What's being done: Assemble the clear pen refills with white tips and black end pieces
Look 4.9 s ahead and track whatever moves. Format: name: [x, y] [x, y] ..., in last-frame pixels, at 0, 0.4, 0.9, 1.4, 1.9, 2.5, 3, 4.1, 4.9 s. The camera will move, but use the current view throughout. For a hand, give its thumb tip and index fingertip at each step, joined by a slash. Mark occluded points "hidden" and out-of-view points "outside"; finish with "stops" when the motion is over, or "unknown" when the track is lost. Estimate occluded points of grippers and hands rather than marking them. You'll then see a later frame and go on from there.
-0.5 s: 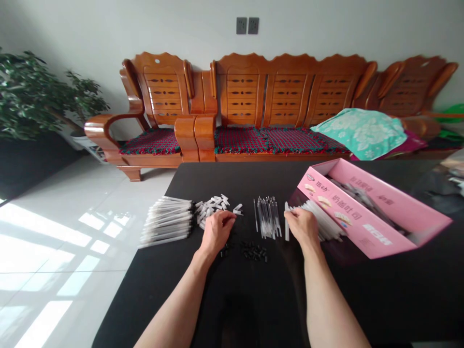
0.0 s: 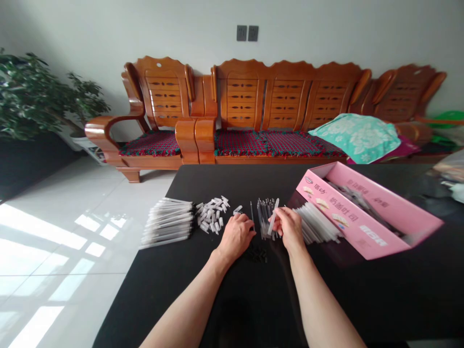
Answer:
translucent pen barrel: [273, 217] [272, 216] [270, 216] [288, 207] [290, 207] [280, 210] [276, 215] [277, 207] [273, 212]
thin pen refill: [252, 216] [246, 213] [249, 214] [246, 217] [250, 219] [258, 223] hidden hidden hidden
small black pen tip: hidden hidden hidden hidden hidden hidden hidden [240, 222] [252, 228]
left hand: [256, 232]/[256, 229] [248, 226]/[246, 225] [240, 224]/[240, 227] [234, 221]/[235, 223] [236, 223]/[237, 225] [249, 227]/[248, 230] [231, 215]/[233, 217] [244, 223]/[242, 222] [256, 228]/[252, 226]
right hand: [275, 208]/[275, 213] [273, 207]/[273, 213] [272, 208]/[272, 213] [292, 205]/[292, 207] [296, 205]/[295, 207] [284, 207]/[283, 209] [277, 209]/[276, 200] [272, 210]/[269, 205] [274, 209]/[276, 200]

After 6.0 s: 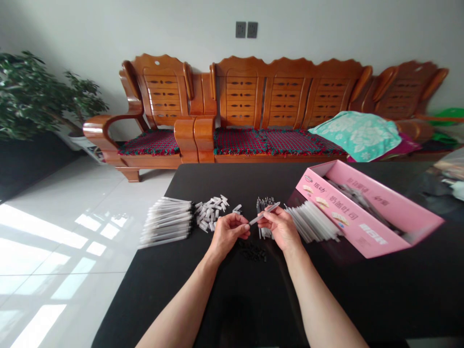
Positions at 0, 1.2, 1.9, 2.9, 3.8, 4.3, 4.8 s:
small black pen tip: [249, 224] [247, 224] [246, 224] [246, 224] [248, 226] [252, 218] [256, 210]
left hand: [253, 225]/[247, 225] [251, 225]/[247, 227] [248, 220]/[247, 230] [252, 225]/[247, 225] [251, 226]/[248, 230] [226, 213]/[225, 212] [217, 212]/[219, 210]
right hand: [264, 214]/[268, 210] [265, 213]/[268, 211] [264, 213]/[267, 211] [264, 213]/[268, 211] [263, 213]/[266, 212] [267, 214]/[267, 197] [270, 213]/[265, 210]

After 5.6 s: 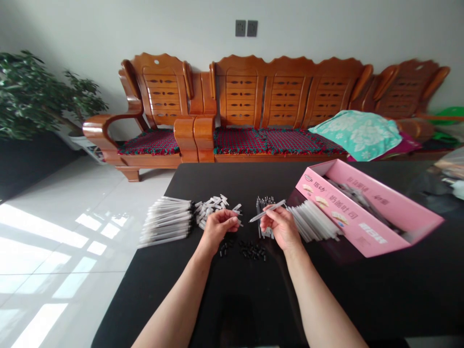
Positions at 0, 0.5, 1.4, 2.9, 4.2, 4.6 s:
translucent white pen cap: [236, 215] [245, 219] [254, 223] hidden hidden hidden
translucent pen barrel: hidden hidden hidden [291, 215] [289, 213] [277, 212]
left hand: [240, 218]/[237, 216] [243, 218]/[239, 219] [250, 225]/[252, 228] [197, 199]/[198, 194] [226, 218]/[230, 216] [230, 239]/[236, 239]
right hand: [268, 211]/[266, 210] [261, 214]/[261, 214] [262, 215]/[264, 217] [293, 210]/[292, 211] [288, 207]/[287, 213] [278, 207]/[278, 210]

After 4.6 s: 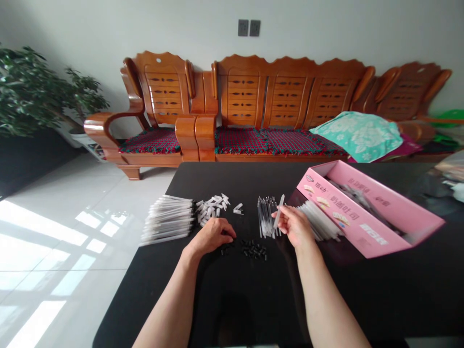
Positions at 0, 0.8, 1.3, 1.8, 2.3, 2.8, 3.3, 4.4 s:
left hand: [232, 238]/[237, 238] [236, 222]/[236, 221] [233, 224]/[236, 225] [233, 224]/[237, 223] [233, 225]/[237, 223] [236, 223]/[238, 222] [232, 225]/[235, 223] [257, 220]/[256, 222]

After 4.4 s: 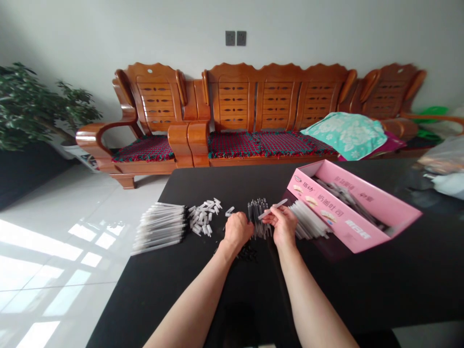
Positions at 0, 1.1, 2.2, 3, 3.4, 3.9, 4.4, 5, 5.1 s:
translucent pen barrel: [273, 209] [279, 206] [265, 209] [261, 211] stops
left hand: [248, 222]/[247, 224] [236, 228]/[241, 227] [221, 219]/[223, 221] [242, 222]/[242, 220] [243, 223]/[240, 222] [245, 223]/[240, 223] [246, 221]/[242, 222] [246, 221]/[241, 223] [242, 217]/[243, 226]
right hand: [271, 207]/[275, 207] [277, 204]/[282, 204] [265, 208]/[265, 207] [262, 211]/[263, 210] [259, 211]/[262, 210] stops

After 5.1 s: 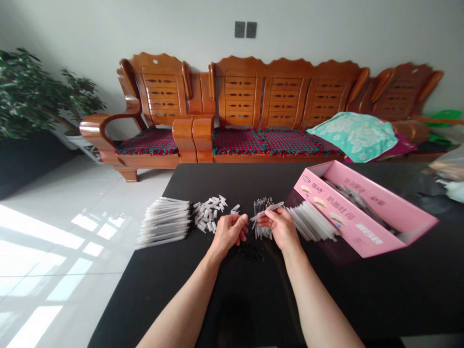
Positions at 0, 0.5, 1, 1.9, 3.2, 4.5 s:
left hand: [250, 216]/[249, 225] [251, 217]/[250, 228] [251, 217]/[250, 228] [253, 223]/[249, 229] [254, 225]/[251, 227] [230, 221]/[231, 221]

